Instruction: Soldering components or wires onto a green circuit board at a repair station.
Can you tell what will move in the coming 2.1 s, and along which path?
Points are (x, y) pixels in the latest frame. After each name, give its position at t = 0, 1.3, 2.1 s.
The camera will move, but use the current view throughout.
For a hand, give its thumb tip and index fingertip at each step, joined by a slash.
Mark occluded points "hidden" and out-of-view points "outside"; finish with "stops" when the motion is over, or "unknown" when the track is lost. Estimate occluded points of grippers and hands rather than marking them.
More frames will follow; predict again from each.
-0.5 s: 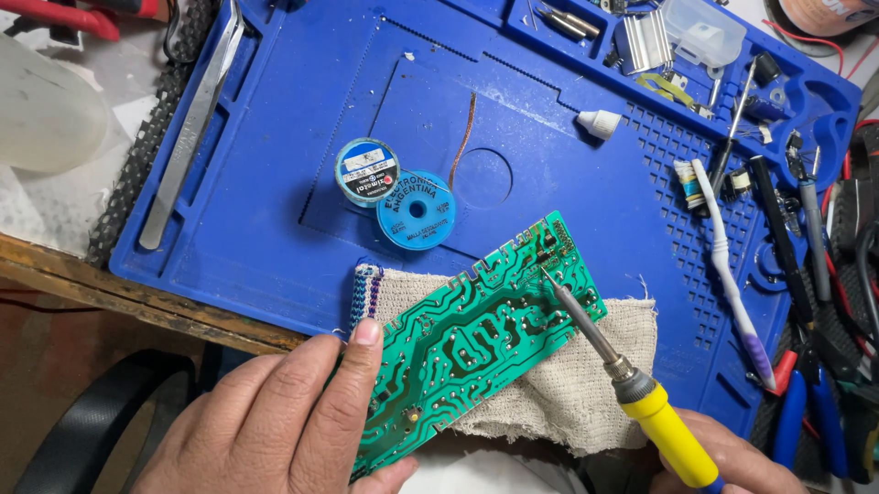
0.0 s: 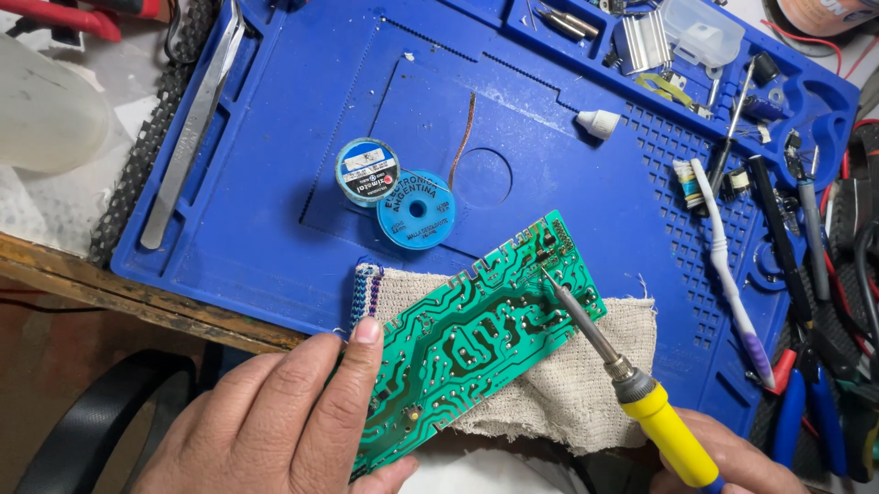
right hand: (720, 485)/(669, 434) (741, 489)/(682, 449) (727, 491)/(669, 442)

